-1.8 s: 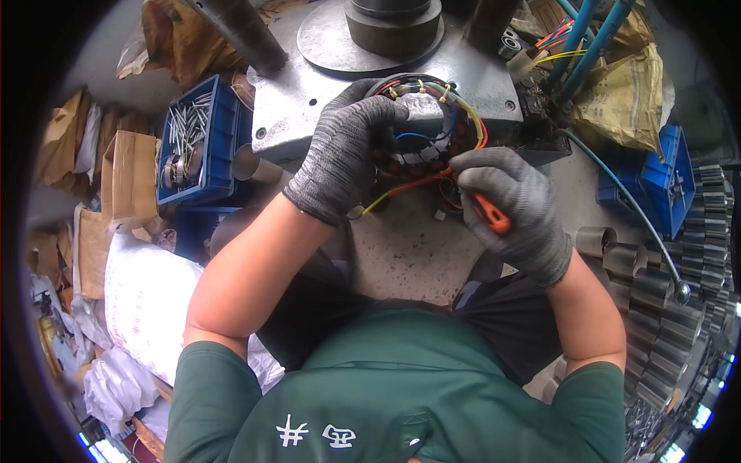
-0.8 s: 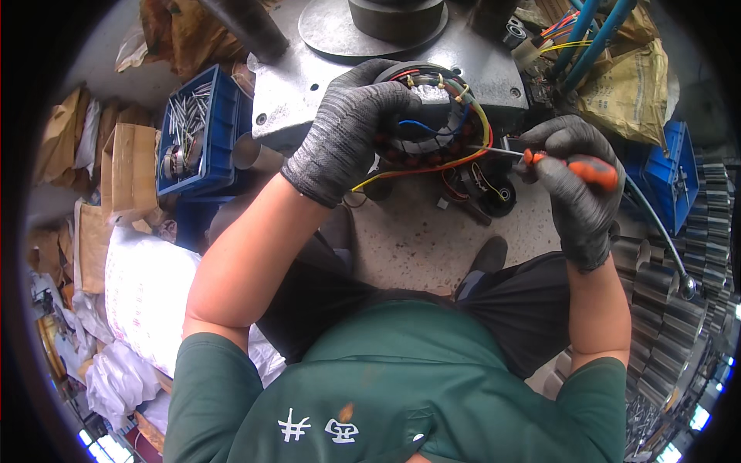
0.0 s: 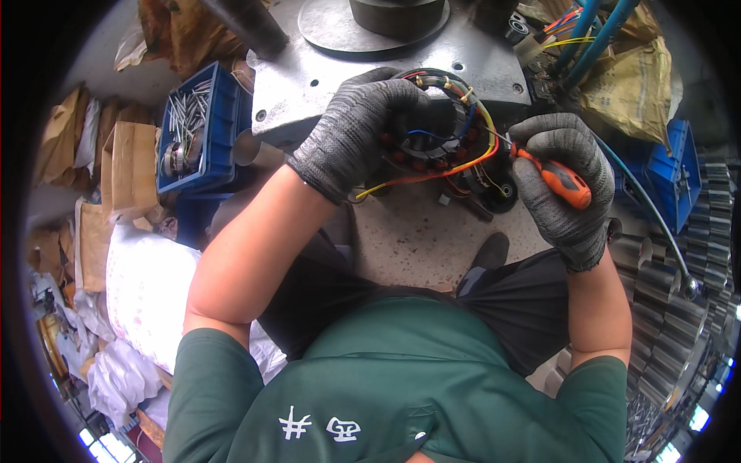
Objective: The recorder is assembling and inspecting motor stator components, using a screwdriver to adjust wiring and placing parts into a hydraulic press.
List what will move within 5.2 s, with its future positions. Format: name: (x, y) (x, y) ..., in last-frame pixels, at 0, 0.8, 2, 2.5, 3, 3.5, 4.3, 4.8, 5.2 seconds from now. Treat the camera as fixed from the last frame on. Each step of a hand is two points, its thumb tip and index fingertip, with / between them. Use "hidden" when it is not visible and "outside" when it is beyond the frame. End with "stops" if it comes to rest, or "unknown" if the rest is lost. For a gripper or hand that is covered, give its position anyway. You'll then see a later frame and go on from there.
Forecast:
ring-shaped motor stator with colored wires: (431, 118) (429, 120) (428, 120) (436, 133) (434, 128) (444, 139) (425, 104) (436, 112) (443, 108)
orange-handled screwdriver: (542, 168) (537, 155) (507, 161) (526, 153) (555, 124) (508, 132) (557, 138) (542, 169) (515, 178)
left hand: (425, 90)/(419, 98) (437, 96)/(438, 90) (433, 98)/(431, 89) (439, 115)/(438, 109) (416, 103)/(407, 110) (451, 111)/(429, 79) (417, 99)/(419, 72) (426, 124)/(427, 86) (433, 129)/(423, 80)
right hand: (519, 165)/(530, 146) (516, 160)/(523, 140) (494, 162)/(497, 145) (509, 154)/(512, 136) (535, 123)/(536, 92) (478, 142)/(475, 109) (556, 107)/(535, 96) (527, 177)/(537, 154) (502, 187)/(511, 162)

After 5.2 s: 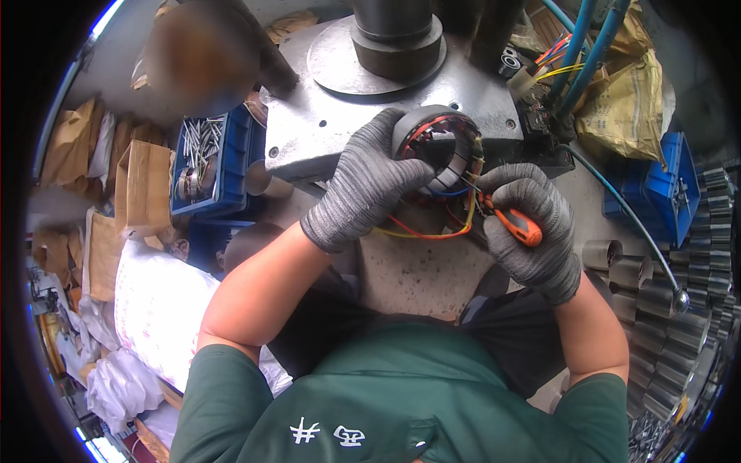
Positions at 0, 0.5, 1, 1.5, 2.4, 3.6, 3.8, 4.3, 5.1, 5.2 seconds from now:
orange-handled screwdriver: (501, 213) (498, 231) (492, 226) (512, 223) (499, 213) (503, 211) (502, 217) (508, 224) (486, 223) (485, 230)
left hand: (428, 171)/(420, 124) (434, 174)/(406, 119) (432, 175)/(408, 122) (423, 171)/(407, 124) (438, 182)/(408, 120) (421, 166)/(415, 120) (428, 174)/(418, 123) (420, 166)/(411, 123) (419, 172)/(411, 120) (422, 176)/(412, 124)
right hand: (490, 222)/(497, 199) (487, 235)/(490, 215) (482, 225)/(479, 207) (495, 232)/(502, 213) (488, 217)/(493, 202) (493, 214)/(491, 202) (489, 224)/(481, 211) (497, 230)/(495, 218) (481, 224)/(480, 212) (478, 225)/(473, 212)

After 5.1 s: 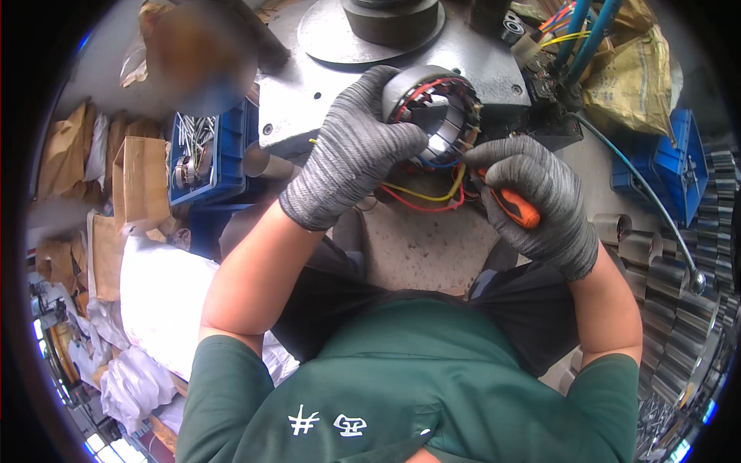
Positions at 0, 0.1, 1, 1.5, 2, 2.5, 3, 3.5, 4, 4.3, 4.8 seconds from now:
ring-shaped motor stator with colored wires: (432, 116) (436, 117) (426, 111) (431, 114) (447, 120) (435, 120) (459, 125) (464, 133) (460, 129) (459, 128) (451, 121)
orange-handled screwdriver: (498, 192) (497, 199) (567, 144) (537, 194) (520, 192) (573, 158) (518, 177) (521, 173) (526, 165) (514, 166) (554, 156)
left hand: (423, 138)/(412, 85) (426, 143)/(413, 89) (401, 120)/(415, 83) (419, 135)/(416, 80) (438, 151)/(432, 84) (425, 147)/(417, 80) (436, 150)/(443, 94) (444, 157)/(452, 102) (439, 153)/(444, 96) (438, 150)/(446, 95) (435, 144)/(439, 89)
right hand: (493, 194)/(492, 179) (489, 194)/(484, 180) (548, 150)/(569, 131) (516, 202)/(536, 180) (505, 193)/(519, 177) (560, 174)/(573, 140) (500, 183)/(514, 160) (503, 178)/(518, 157) (506, 176)/(518, 151) (497, 179)/(508, 155) (558, 169)/(558, 140)

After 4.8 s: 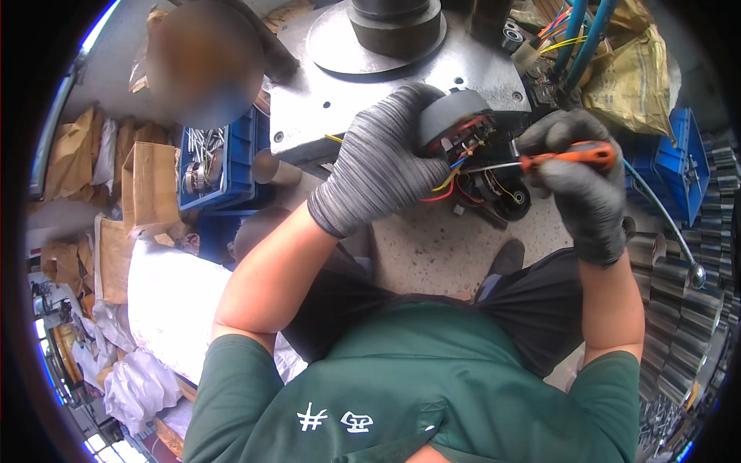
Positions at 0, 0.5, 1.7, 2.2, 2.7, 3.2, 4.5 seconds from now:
ring-shaped motor stator with colored wires: (456, 127) (437, 127) (460, 159) (461, 170) (456, 176) (454, 162) (486, 120)
orange-handled screwdriver: (552, 159) (557, 148) (545, 126) (556, 136) (540, 128) (562, 131) (559, 136)
left hand: (441, 150)/(445, 97) (407, 127)/(426, 94) (441, 160)/(459, 124) (471, 143)/(481, 136) (451, 160)/(451, 163) (442, 150)/(441, 158) (469, 183)/(434, 46)
right hand: (556, 170)/(556, 143) (550, 151)/(557, 130) (531, 140)/(539, 114) (560, 126)/(553, 121) (549, 123)/(540, 117) (574, 129)/(562, 110) (537, 129)/(510, 118)

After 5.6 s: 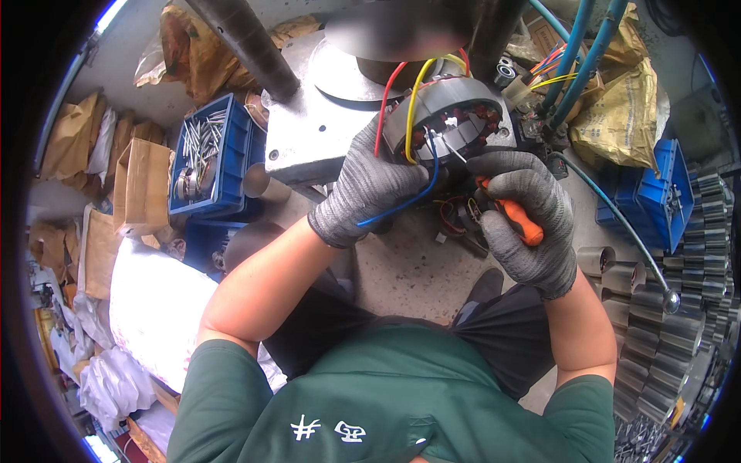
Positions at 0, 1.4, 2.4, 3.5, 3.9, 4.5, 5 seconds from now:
ring-shaped motor stator with colored wires: (443, 119) (419, 115) (437, 131) (433, 120) (428, 114) (424, 115) (436, 125)
orange-handled screwdriver: (500, 201) (493, 220) (494, 226) (503, 210) (506, 204) (505, 215) (484, 197)
left hand: (435, 168)/(427, 117) (403, 158)/(413, 111) (427, 170)/(434, 118) (409, 166)/(426, 111) (412, 165)/(424, 123) (408, 166)/(415, 127) (428, 170)/(425, 127)
right hand: (489, 216)/(495, 190) (478, 224)/(485, 208) (479, 227)/(483, 214) unknown

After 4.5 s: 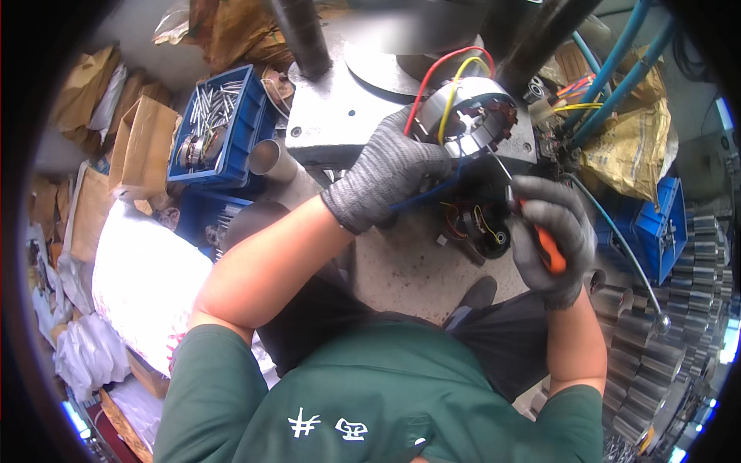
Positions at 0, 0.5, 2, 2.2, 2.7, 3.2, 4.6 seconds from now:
ring-shaped motor stator with colored wires: (467, 118) (476, 130) (431, 131) (428, 133) (429, 134) (444, 145) (456, 168)
orange-handled screwdriver: (534, 225) (512, 205) (489, 90) (494, 104) (547, 118) (572, 146) (557, 209)
left hand: (445, 164)/(453, 128) (464, 171)/(463, 130) (414, 127)/(423, 124) (405, 128)/(416, 130) (406, 140)/(418, 136) (419, 141)/(434, 146) (429, 160)/(448, 173)
right hand: (517, 226)/(528, 211) (498, 205)/(503, 187) (490, 113)/(494, 99) (497, 116)/(503, 103) (559, 135)/(562, 114) (591, 158)/(586, 131) (546, 222)/(573, 206)

